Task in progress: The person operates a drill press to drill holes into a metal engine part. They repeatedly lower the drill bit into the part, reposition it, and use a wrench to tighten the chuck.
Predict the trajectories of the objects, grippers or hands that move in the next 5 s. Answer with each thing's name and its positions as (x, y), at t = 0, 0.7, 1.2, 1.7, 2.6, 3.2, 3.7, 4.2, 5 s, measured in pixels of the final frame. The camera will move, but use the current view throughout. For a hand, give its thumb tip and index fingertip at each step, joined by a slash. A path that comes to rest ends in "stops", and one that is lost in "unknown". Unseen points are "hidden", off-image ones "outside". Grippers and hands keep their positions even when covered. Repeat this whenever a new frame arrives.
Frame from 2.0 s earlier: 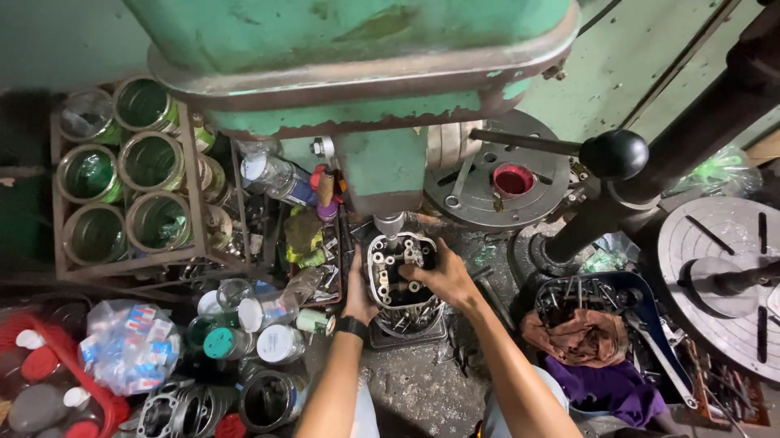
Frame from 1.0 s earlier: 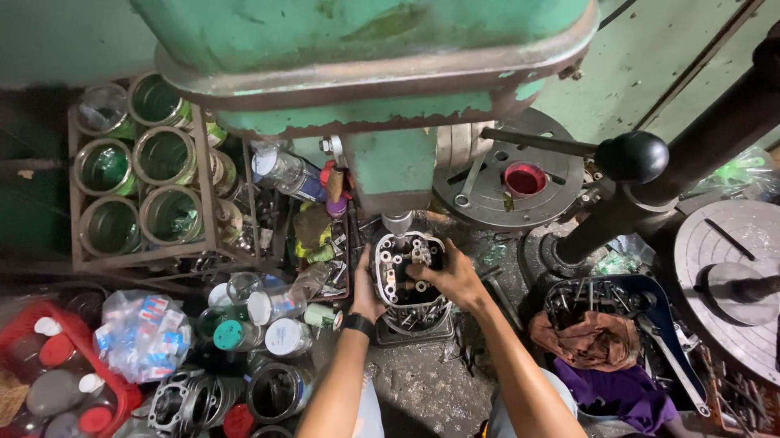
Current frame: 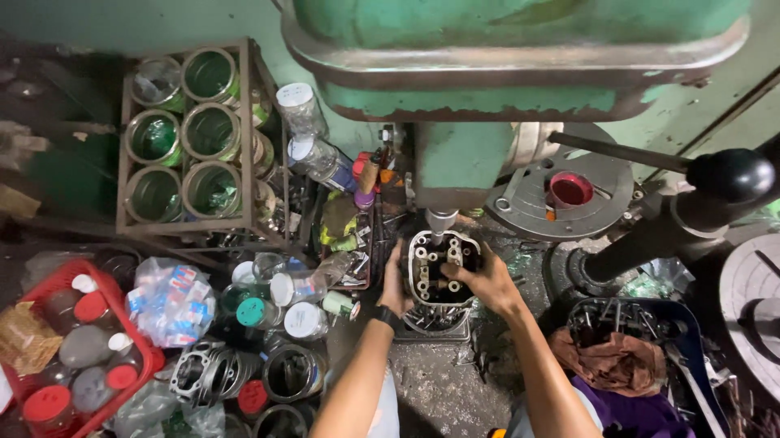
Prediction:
left hand: (399, 241)/(427, 240) (399, 238)/(428, 241) (399, 239)/(429, 242) (401, 239)/(431, 243) (399, 239)/(430, 242) (401, 237)/(431, 240) (402, 238)/(432, 242) (400, 123)/(396, 83) (405, 243)/(423, 244)
right hand: (446, 267)/(460, 240) (445, 269)/(462, 238) (443, 269)/(476, 237) (446, 269)/(463, 243) (446, 266)/(461, 238) (444, 267)/(462, 239) (447, 266)/(461, 238) (458, 266)/(471, 224) (456, 272)/(469, 232)

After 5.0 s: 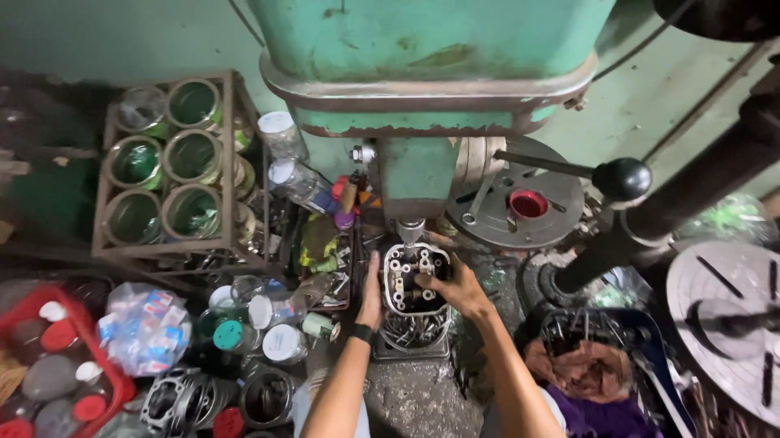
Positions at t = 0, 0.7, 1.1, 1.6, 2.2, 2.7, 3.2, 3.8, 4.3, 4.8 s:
metal engine cylinder head: (416, 279) (417, 277) (420, 274) (416, 277) (420, 277) (436, 271) (434, 287) (402, 430) (430, 401) (441, 349)
long silver combination wrench: (483, 190) (483, 190) (498, 273) (451, 308) (448, 297) (364, 275) hidden hidden hidden (488, 359)
left hand: (376, 255)/(394, 257) (372, 259)/(400, 256) (378, 260)/(402, 261) (375, 261)/(400, 260) (376, 264)/(399, 263) (370, 277)/(376, 267) (386, 273)/(400, 273) (419, 375)/(432, 376) (353, 327)/(392, 358) (386, 346)/(413, 335)
right hand: (422, 279)/(434, 242) (472, 258)/(468, 238) (497, 311)/(488, 322) (469, 343)/(467, 366) (466, 321)/(460, 335) (339, 267)/(360, 254) (313, 325)/(311, 333) (451, 398)/(470, 375) (471, 408)/(463, 403) (473, 375)/(467, 393)

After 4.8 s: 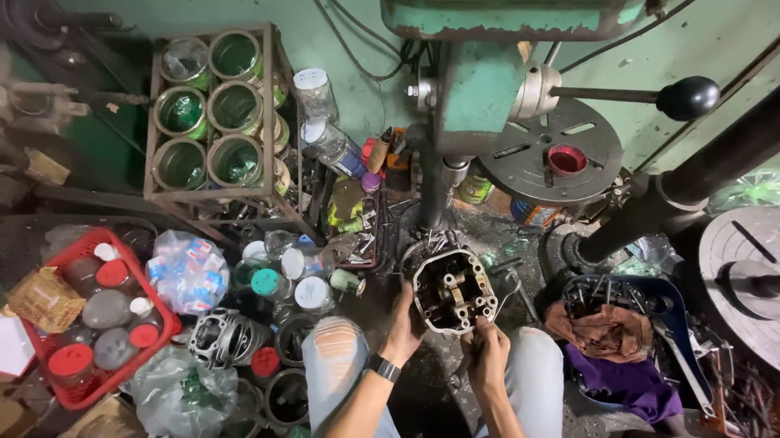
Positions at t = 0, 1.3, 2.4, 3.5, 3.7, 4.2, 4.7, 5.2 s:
metal engine cylinder head: (455, 292) (448, 246) (452, 240) (447, 249) (445, 248) (446, 249) (451, 238) (466, 245)
long silver combination wrench: (498, 304) (487, 221) (470, 213) (468, 221) (468, 223) (466, 219) (462, 310) (394, 209)
left hand: (404, 285)/(428, 279) (426, 246)/(423, 231) (428, 241)/(434, 239) (421, 252)/(427, 248) (419, 249)/(415, 237) (420, 250)/(421, 246) (424, 245)/(423, 239) (415, 251)/(414, 244)
right hand: (483, 317)/(477, 333) (458, 213)/(467, 207) (450, 203)/(460, 192) (441, 212)/(453, 202) (443, 214)/(457, 209) (450, 219)/(457, 201) (451, 310)/(440, 306) (386, 202)/(380, 202)

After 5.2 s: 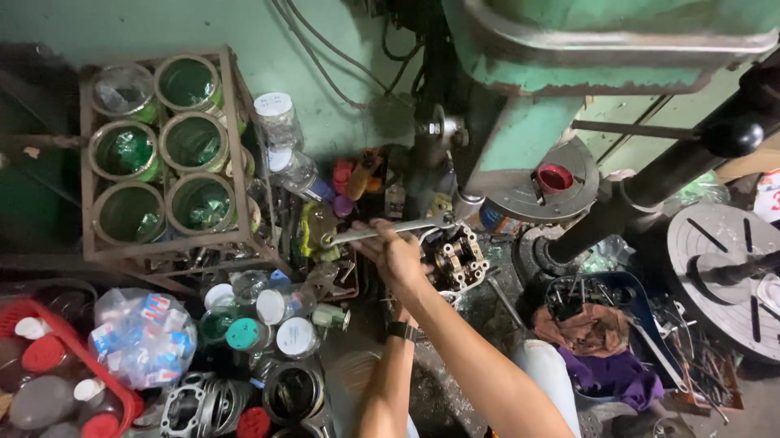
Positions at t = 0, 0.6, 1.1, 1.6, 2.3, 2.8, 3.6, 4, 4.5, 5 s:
metal engine cylinder head: (452, 257) (442, 256) (446, 256) (443, 266) (446, 262) (446, 267) (449, 272) (448, 276) (443, 272) (449, 269)
long silver combination wrench: (388, 230) (409, 277) (526, 249) (533, 247) (544, 246) (517, 293) (502, 225) (512, 251) (526, 293) (533, 230)
left hand: (403, 268)/(400, 260) (413, 263)/(410, 253) (416, 268)/(408, 260) (420, 273)/(416, 260) (421, 272)/(414, 260) (423, 273)/(417, 257) (424, 272)/(422, 269) (423, 281)/(418, 267) (417, 278)/(412, 266) (425, 279)/(419, 273)
right hand: (380, 223)/(372, 224) (427, 268)/(406, 261) (540, 235)/(520, 240) (497, 184)/(496, 175) (568, 238)/(549, 248) (526, 283)/(509, 280) (524, 187)/(518, 177) (552, 172)/(552, 179) (528, 273)/(508, 276) (527, 208)/(513, 223)

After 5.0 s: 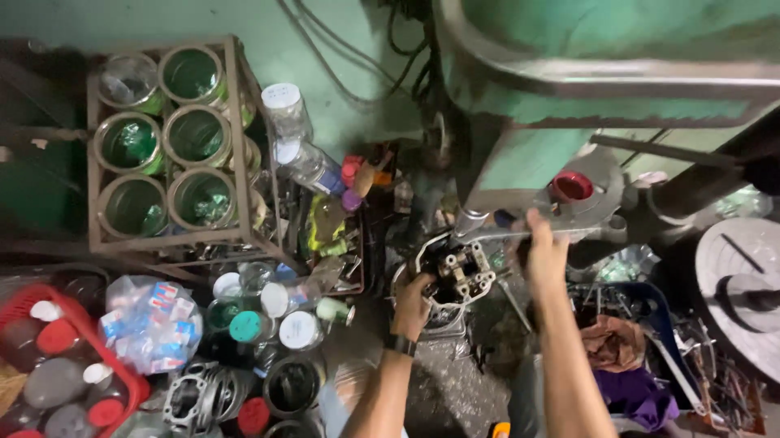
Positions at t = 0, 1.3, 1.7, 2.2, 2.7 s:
metal engine cylinder head: (455, 270) (444, 275) (433, 274) (443, 273) (421, 273)
long silver combination wrench: (542, 235) (527, 188) (499, 171) stops
left hand: (429, 280)/(423, 274) (424, 277)/(409, 250) (409, 168)/(380, 130) (449, 143)/(435, 130) (577, 225)/(576, 199)
right hand: (534, 214)/(519, 229) (514, 208)/(519, 198) (444, 277)/(469, 231) (456, 274)/(461, 231) (437, 281)/(432, 264)

